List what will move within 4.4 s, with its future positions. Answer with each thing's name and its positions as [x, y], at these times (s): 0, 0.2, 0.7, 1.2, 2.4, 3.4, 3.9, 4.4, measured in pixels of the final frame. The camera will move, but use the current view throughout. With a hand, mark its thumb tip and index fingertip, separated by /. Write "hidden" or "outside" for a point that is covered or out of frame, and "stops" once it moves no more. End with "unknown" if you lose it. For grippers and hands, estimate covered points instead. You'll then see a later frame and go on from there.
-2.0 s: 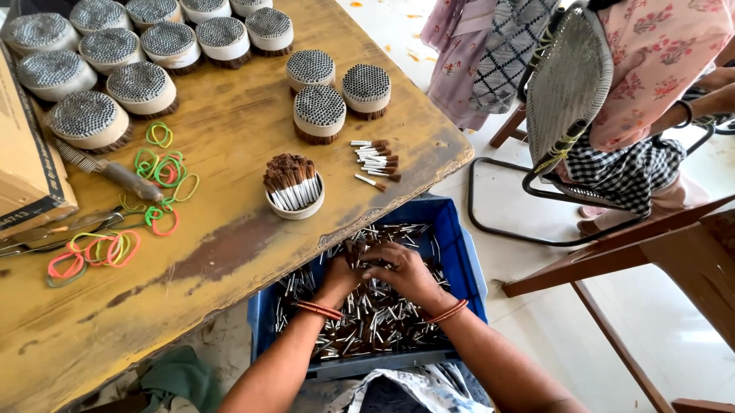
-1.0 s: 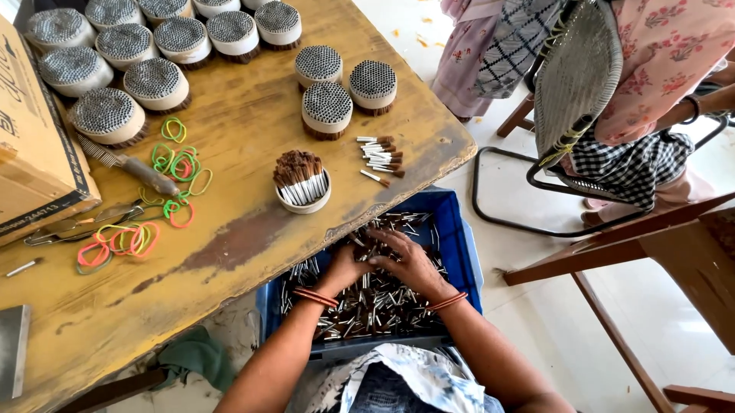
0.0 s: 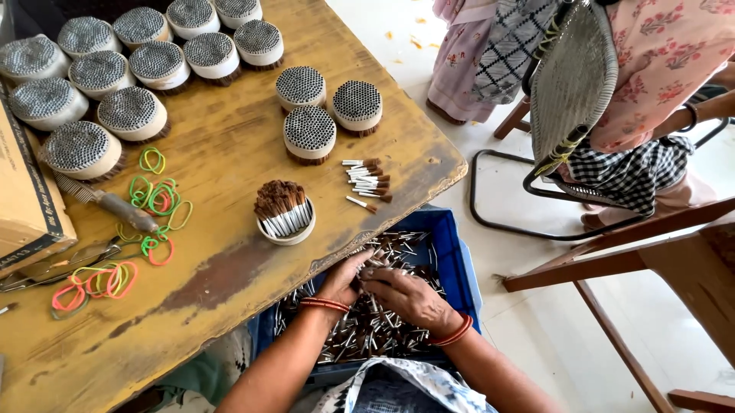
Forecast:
left hand: [372, 250]/[376, 249] [368, 245]/[388, 252] [398, 284]/[397, 274] [391, 282]/[387, 266] [382, 270]/[382, 261] [377, 252]/[388, 255] [387, 279]/[385, 268] [391, 290]/[396, 280]
right hand: [374, 300]/[362, 284] [388, 286]/[382, 270] [399, 271]/[395, 258] [383, 274]/[385, 248] [385, 284]/[378, 273] [385, 286]/[379, 270] [390, 275]/[385, 266] [371, 305]/[369, 255]

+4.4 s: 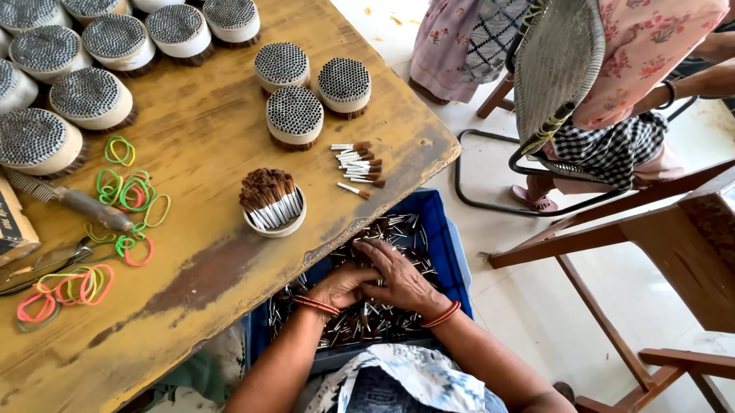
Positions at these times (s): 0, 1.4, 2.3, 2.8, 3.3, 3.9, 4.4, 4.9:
left hand: [380, 275]/[385, 264] [370, 271]/[370, 251] [364, 255]/[368, 248] [374, 270]/[374, 253] [354, 243]/[358, 242] [373, 261]/[372, 246] [367, 249]/[368, 239] [366, 248]/[368, 236]
right hand: [362, 292]/[358, 240] [367, 292]/[371, 241] [389, 268]/[387, 257] [368, 296]/[356, 248] [382, 274]/[374, 262] [366, 279]/[365, 247] [381, 265]/[379, 253] [366, 277]/[359, 246]

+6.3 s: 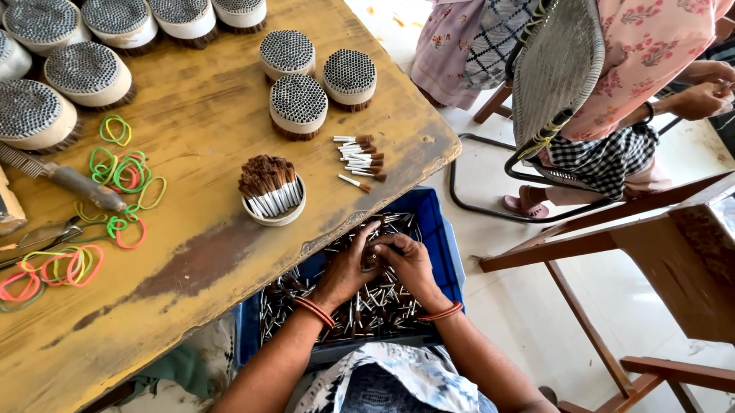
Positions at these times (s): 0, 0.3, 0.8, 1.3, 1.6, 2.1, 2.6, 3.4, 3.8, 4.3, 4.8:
bunch of small brown-bristled brush tips: [371, 257] [373, 258] [357, 250] [353, 249] [358, 257] [352, 255] [351, 256] [361, 258] [367, 264] stops
left hand: [384, 269]/[376, 221] [384, 266]/[374, 220] [376, 255]/[376, 236] [369, 256]/[373, 248] [367, 260]/[371, 247] [358, 242]/[358, 232] [371, 271]/[373, 253] [374, 267]/[353, 212] [378, 272]/[360, 215] [374, 268]/[358, 212] [377, 279]/[369, 215]
right hand: [376, 250]/[373, 245] [375, 248]/[373, 244] [394, 233]/[393, 228] [365, 267]/[357, 258] [366, 264]/[362, 253] [358, 274]/[360, 253] [354, 292]/[346, 242] [370, 252]/[361, 246] [368, 252]/[362, 246] [370, 253]/[367, 252] [370, 250]/[370, 252]

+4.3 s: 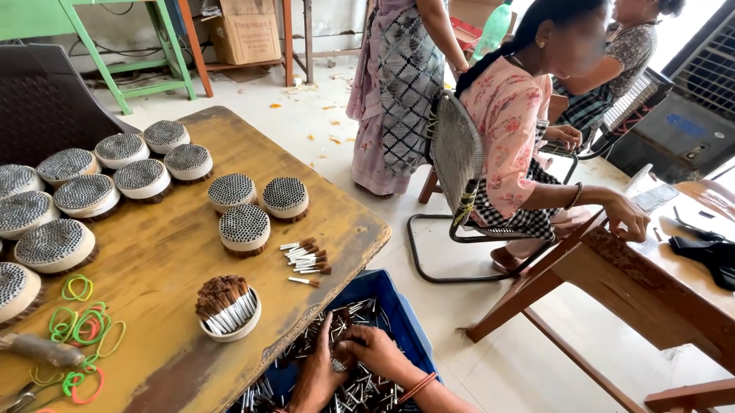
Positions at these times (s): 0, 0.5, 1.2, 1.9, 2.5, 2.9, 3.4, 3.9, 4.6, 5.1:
bunch of small brown-bristled brush tips: [341, 357] [344, 361] [323, 349] [321, 351] [323, 375] [220, 311] [229, 314] [217, 320] [228, 311] [228, 311]
bunch of small brown-bristled brush tips: hidden hidden hidden hidden hidden hidden hidden hidden [337, 352] [314, 354]
left hand: [352, 361]/[324, 310] [356, 371]/[333, 309] [340, 351]/[338, 339] [350, 361]/[349, 342] [343, 389]/[294, 317] [254, 331]/[167, 299] [257, 329]/[162, 300] [258, 339]/[163, 308] [315, 388]/[312, 378] [329, 382]/[296, 335]
right hand: [342, 346]/[340, 346] [344, 344]/[345, 345] [349, 340]/[345, 325] [330, 390]/[309, 339] [309, 372]/[316, 363] [213, 305]/[219, 295] [214, 315]/[217, 305] [208, 348]/[176, 293] [355, 375]/[350, 367] [337, 389]/[315, 335]

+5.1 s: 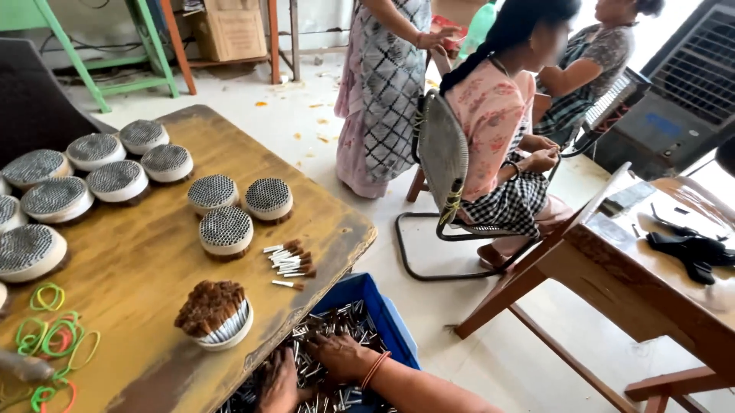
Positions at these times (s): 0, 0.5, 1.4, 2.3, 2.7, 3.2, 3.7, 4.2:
bunch of small brown-bristled brush tips: [303, 363] [314, 351] [314, 363] [320, 357] [322, 359] [306, 358] [315, 359] [307, 361]
left hand: [318, 391]/[285, 343] [311, 368]/[307, 339] [307, 350]/[314, 343] [329, 370]/[314, 344] [340, 373]/[336, 354] [322, 361]/[319, 355] [312, 348]/[325, 354] [325, 366]/[323, 353]
right hand: [327, 398]/[305, 344] [310, 372]/[310, 352] [313, 377]/[313, 364] [315, 364]/[312, 340] [323, 357]/[316, 354] [316, 355]/[315, 349] [332, 344]/[324, 336] [315, 374]/[306, 368]

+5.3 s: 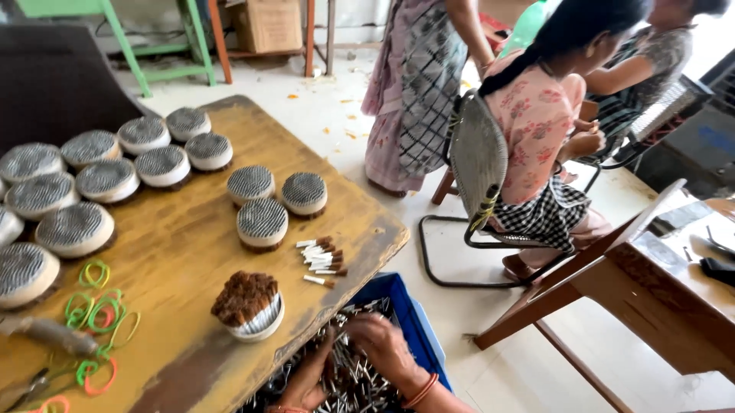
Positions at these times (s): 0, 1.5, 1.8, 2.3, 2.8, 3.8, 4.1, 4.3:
bunch of small brown-bristled brush tips: [340, 345] [329, 353] [330, 354] [319, 359] [336, 344] [332, 354] stops
left hand: [332, 332]/[347, 334] [344, 365]/[337, 351] [331, 336]/[336, 339] [314, 336]/[323, 337] [346, 362]/[337, 343] [345, 368]/[338, 350] [337, 366]/[337, 350] [339, 350]/[338, 344]
right hand: [356, 338]/[347, 329] [350, 374]/[333, 361] [344, 366]/[335, 356] [342, 386]/[330, 377] [339, 354]/[337, 334] [341, 361]/[334, 341] [348, 372]/[327, 366] [352, 353]/[335, 345]

